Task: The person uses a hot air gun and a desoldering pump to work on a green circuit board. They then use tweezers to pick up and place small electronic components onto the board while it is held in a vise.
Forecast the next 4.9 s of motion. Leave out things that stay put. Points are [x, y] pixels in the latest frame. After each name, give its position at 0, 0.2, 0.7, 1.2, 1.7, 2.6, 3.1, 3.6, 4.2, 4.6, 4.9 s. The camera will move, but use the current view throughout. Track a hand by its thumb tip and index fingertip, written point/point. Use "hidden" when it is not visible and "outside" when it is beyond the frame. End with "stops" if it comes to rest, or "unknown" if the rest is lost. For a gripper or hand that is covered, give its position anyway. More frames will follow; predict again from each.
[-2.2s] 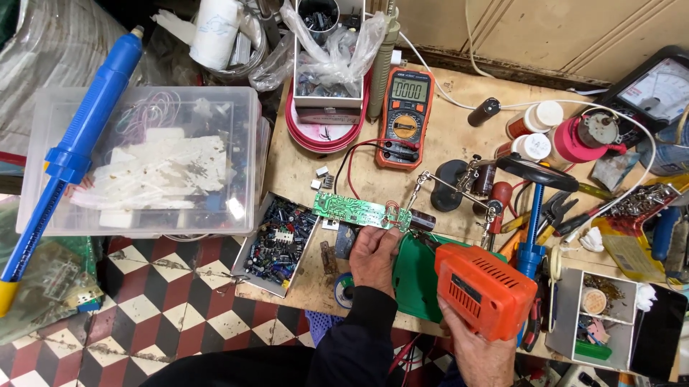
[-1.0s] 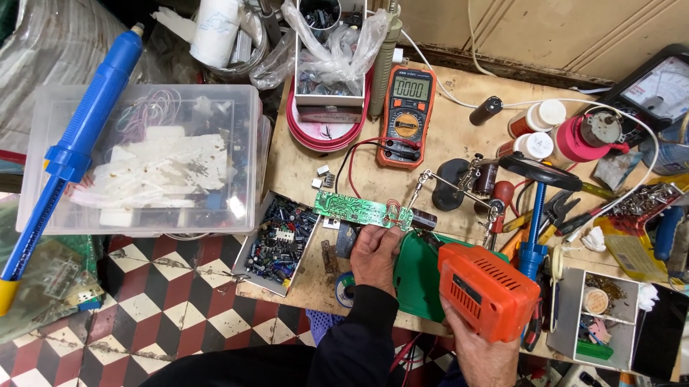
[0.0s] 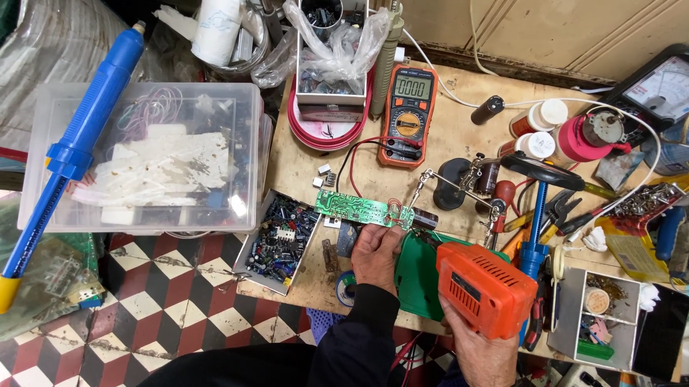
orange soldering gun: [486, 288] [484, 288] [471, 289] [453, 296] [486, 298] [494, 290] stops
right hand: [441, 305]/[484, 263] [441, 307]/[487, 265] [447, 307]/[447, 282] [453, 318]/[457, 317] [453, 313]/[484, 284] [452, 304]/[494, 266] [451, 303]/[487, 269] [452, 302]/[490, 263] [452, 303]/[482, 273] [451, 303]/[470, 277] [450, 303]/[476, 275]

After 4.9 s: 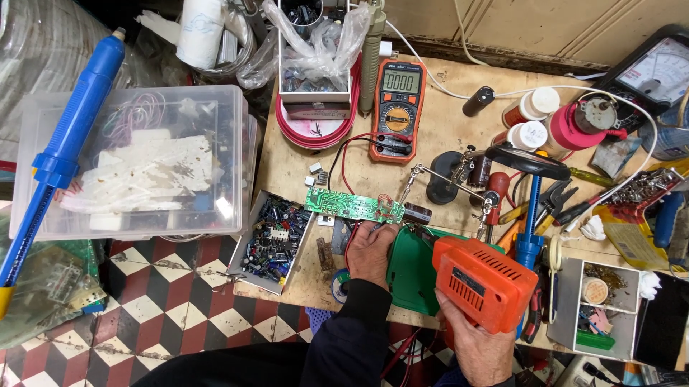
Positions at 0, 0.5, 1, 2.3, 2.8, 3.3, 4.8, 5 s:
orange soldering gun: [484, 282] [481, 283] [478, 280] [479, 280] [483, 280] [481, 280] [558, 315] [598, 346]
right hand: [443, 297]/[469, 268] [440, 299]/[477, 260] [438, 297]/[467, 267] [438, 294]/[476, 255] [439, 293]/[477, 254] [439, 296]/[465, 267] [501, 313]/[528, 290] [530, 337]/[624, 319]

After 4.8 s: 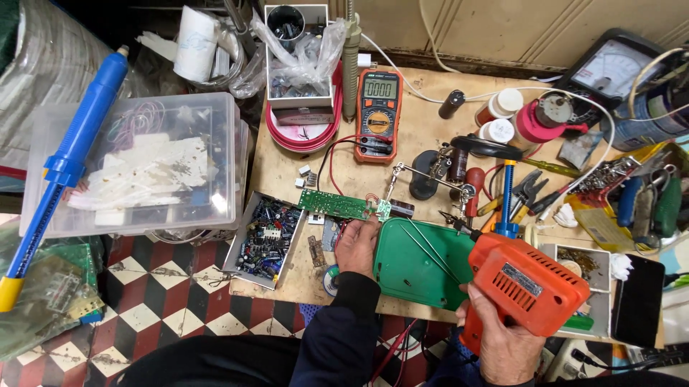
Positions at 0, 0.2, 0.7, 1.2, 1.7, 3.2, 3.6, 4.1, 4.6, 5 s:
orange soldering gun: [525, 284] [559, 306] [601, 352] outside outside [685, 315] [683, 317] outside outside outside
metal tweezers: [427, 252] [427, 252] [427, 252] [435, 252] hidden [258, 252] [255, 253] [253, 255] [251, 253] [202, 263]
left hand: [376, 220]/[371, 223] [377, 226]/[372, 220] [373, 271]/[384, 264] [434, 266]/[443, 262] [477, 269]/[488, 265] [259, 265]/[243, 234] [260, 267]/[242, 234] [257, 269]/[239, 238] [256, 268]/[239, 237] [175, 304]/[162, 253]
right hand: [476, 286]/[499, 264] [501, 304]/[580, 280] [539, 343]/[552, 327] outside [666, 332]/[653, 352] [632, 322]/[629, 348] [633, 324]/[627, 345] [639, 322]/[633, 344] [638, 322]/[629, 340] [643, 333]/[636, 336]

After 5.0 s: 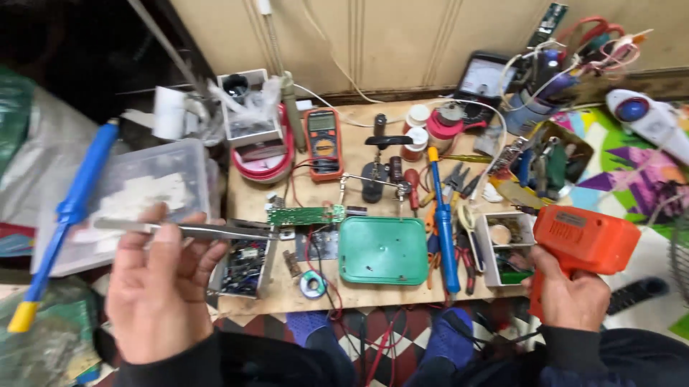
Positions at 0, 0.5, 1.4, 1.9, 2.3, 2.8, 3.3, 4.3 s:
orange soldering gun: [581, 242] [450, 254] [404, 227] [428, 241] [437, 248] [432, 245] [429, 238] [437, 253]
long green circuit board: [306, 215] [306, 215] [306, 215] [306, 215] [303, 211] [305, 215] [331, 218] [326, 220]
metal tweezers: [183, 229] [157, 243] [301, 203] [320, 199] [337, 206] [337, 213] [342, 216] [280, 232]
left hand: [165, 231]/[155, 212] [177, 244]/[158, 221] [308, 209]/[303, 196] [325, 217]/[323, 192] [332, 221]/[334, 192] [337, 222]/[336, 195] [346, 229]/[342, 197] [273, 215]/[303, 228]
right hand: [536, 250]/[537, 257] [418, 277]/[421, 271] [378, 244]/[395, 210] [397, 256]/[401, 257] [412, 275]/[402, 256] [409, 272]/[398, 252] [397, 257]/[401, 252] [406, 276]/[419, 258]

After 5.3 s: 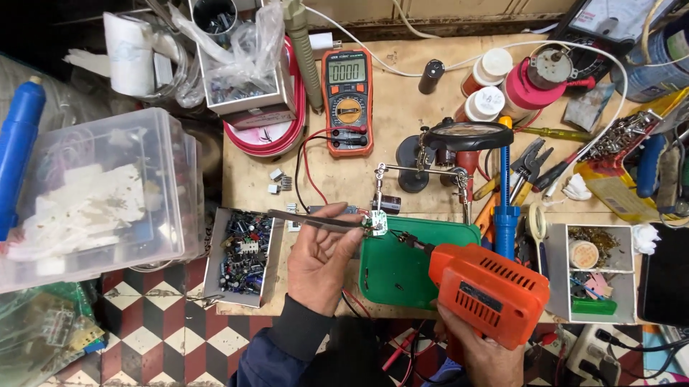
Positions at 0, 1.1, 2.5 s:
left hand: [358, 236]/[344, 209] [357, 242]/[344, 220] [356, 240]/[346, 226]
right hand: [447, 306]/[461, 287] [438, 303]/[470, 256] [435, 303]/[468, 258]

